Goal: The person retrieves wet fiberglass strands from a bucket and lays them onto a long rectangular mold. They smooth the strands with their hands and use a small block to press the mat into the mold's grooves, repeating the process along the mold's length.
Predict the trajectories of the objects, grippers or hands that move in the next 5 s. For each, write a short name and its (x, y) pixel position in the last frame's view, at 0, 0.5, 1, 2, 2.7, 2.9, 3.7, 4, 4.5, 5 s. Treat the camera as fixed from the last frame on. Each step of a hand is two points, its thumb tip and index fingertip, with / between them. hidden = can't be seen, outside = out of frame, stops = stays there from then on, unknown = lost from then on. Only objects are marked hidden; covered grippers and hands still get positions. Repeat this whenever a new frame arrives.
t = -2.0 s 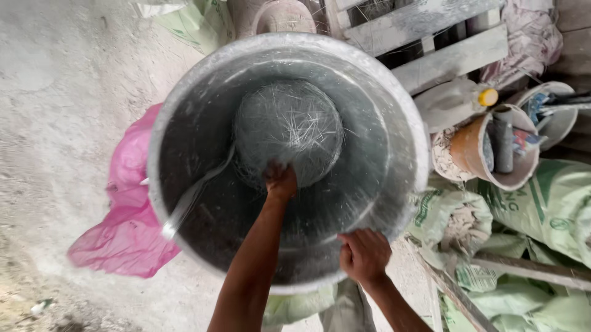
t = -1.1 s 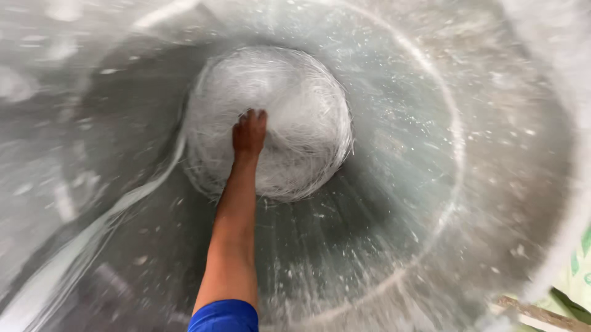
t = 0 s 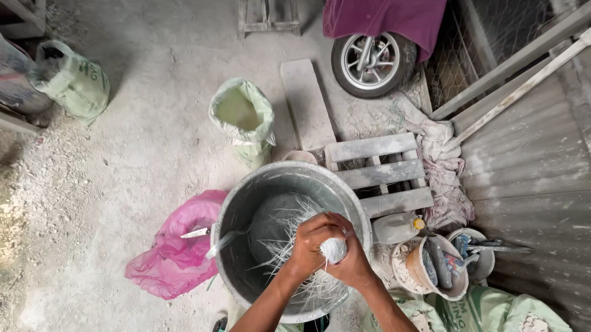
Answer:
bundle of white fiberglass strands: (329, 251) (359, 227) (452, 155) outside outside outside outside outside outside outside
left hand: (344, 248)/(344, 236) (352, 275)/(355, 236) (335, 245)/(332, 239) outside outside outside outside outside outside outside
right hand: (318, 259)/(331, 219) (351, 230)/(355, 210) (471, 151)/(483, 126) outside outside outside unknown

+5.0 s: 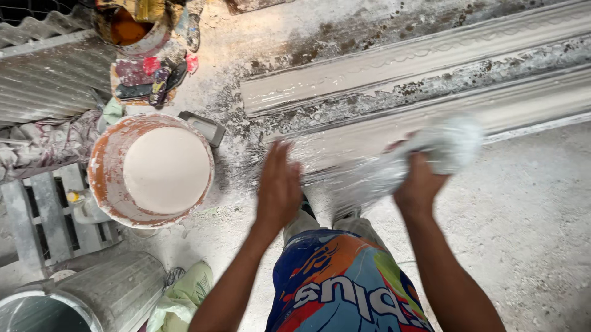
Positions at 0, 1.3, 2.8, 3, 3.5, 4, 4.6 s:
bundle of white fiberglass strands: (425, 155) (488, 102) outside (533, 113) (559, 98) (584, 82) outside
left hand: (295, 170)/(288, 150) (409, 158)/(402, 148) (402, 153)/(386, 140) (447, 161)/(445, 156) (491, 146)/(484, 142) (520, 139)/(510, 128) (555, 136)/(547, 129)
right hand: (415, 143)/(439, 127) (501, 84)/(483, 82) outside (573, 102)/(552, 92) (589, 90)/(563, 86) outside outside

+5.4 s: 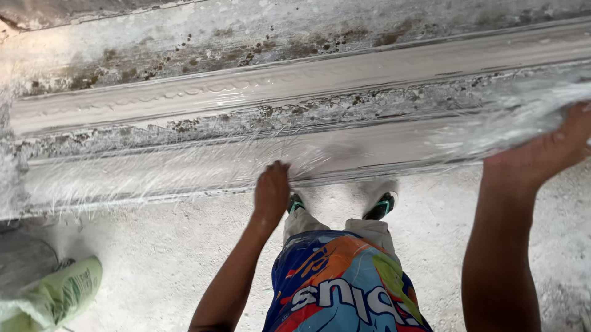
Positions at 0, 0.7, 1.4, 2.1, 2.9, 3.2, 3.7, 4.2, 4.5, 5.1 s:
bundle of white fiberglass strands: (536, 115) (513, 116) (543, 127) outside outside outside outside outside outside outside
left hand: (291, 165)/(287, 163) (384, 173)/(376, 160) (421, 178)/(425, 172) (397, 163)/(382, 151) (556, 167)/(558, 151) (464, 152)/(451, 146) (498, 151)/(491, 152) (537, 153)/(538, 149) outside/(584, 155) outside
right hand: (564, 145)/(544, 113) (536, 113)/(511, 98) (574, 134)/(558, 110) outside outside outside outside outside outside outside

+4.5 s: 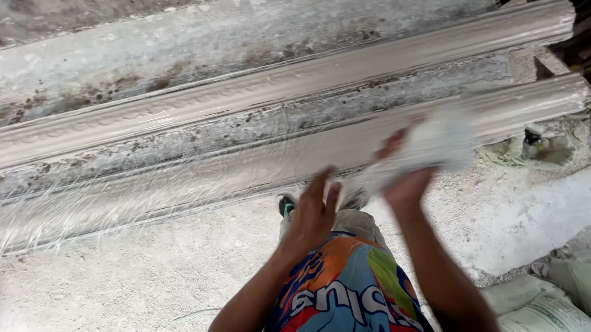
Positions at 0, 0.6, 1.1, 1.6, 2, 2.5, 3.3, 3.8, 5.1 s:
bundle of white fiberglass strands: (429, 148) (458, 123) (514, 95) (584, 75) outside outside outside outside outside
left hand: (324, 189)/(322, 180) (393, 177)/(384, 166) (402, 156)/(392, 146) (379, 155)/(370, 155) (372, 161)/(370, 152) (399, 154)/(396, 154) (451, 138)/(438, 132) (453, 131)/(440, 127) (550, 127)/(526, 128)
right hand: (452, 141)/(430, 125) (486, 107)/(449, 102) (534, 85)/(495, 73) outside/(562, 57) outside outside outside outside outside

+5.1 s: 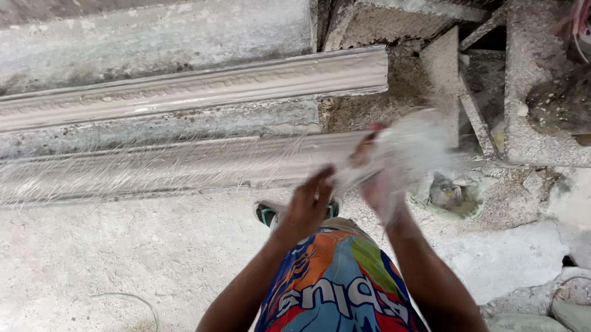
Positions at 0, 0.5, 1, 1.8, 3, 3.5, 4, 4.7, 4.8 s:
bundle of white fiberglass strands: (404, 149) (525, 139) outside outside outside (416, 150) (403, 95) (139, 118) (117, 118)
left hand: (321, 180)/(315, 177) (318, 171)/(307, 156) (337, 162)/(329, 151) (377, 154)/(364, 160) (374, 141)/(364, 141) (341, 175)/(344, 171) (184, 162)/(183, 156) outside/(2, 168) outside
right hand: (414, 133)/(388, 126) (497, 132)/(473, 117) (588, 121)/(560, 109) outside outside (427, 132)/(413, 130) (393, 80)/(384, 82) (126, 104)/(119, 105) (103, 105)/(97, 106)

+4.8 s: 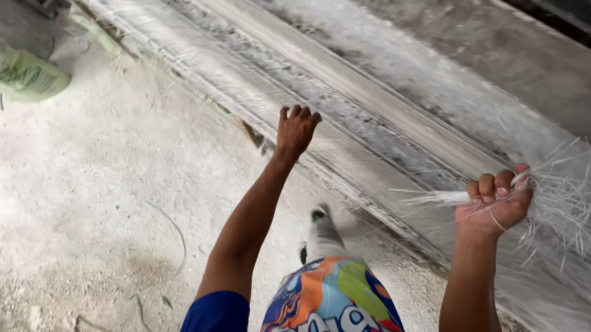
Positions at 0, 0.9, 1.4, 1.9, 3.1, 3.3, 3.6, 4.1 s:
bundle of white fiberglass strands: (536, 194) outside outside outside hidden hidden hidden hidden
bundle of white fiberglass strands: hidden hidden hidden hidden (20, 44) (30, 48) (2, 33) outside
left hand: (321, 114)/(320, 112) (23, 34)/(50, 40) outside outside (25, 33)/(27, 46) (35, 33)/(37, 46) (6, 26)/(9, 31) outside
right hand: (526, 173)/(518, 168) outside outside outside outside outside outside outside

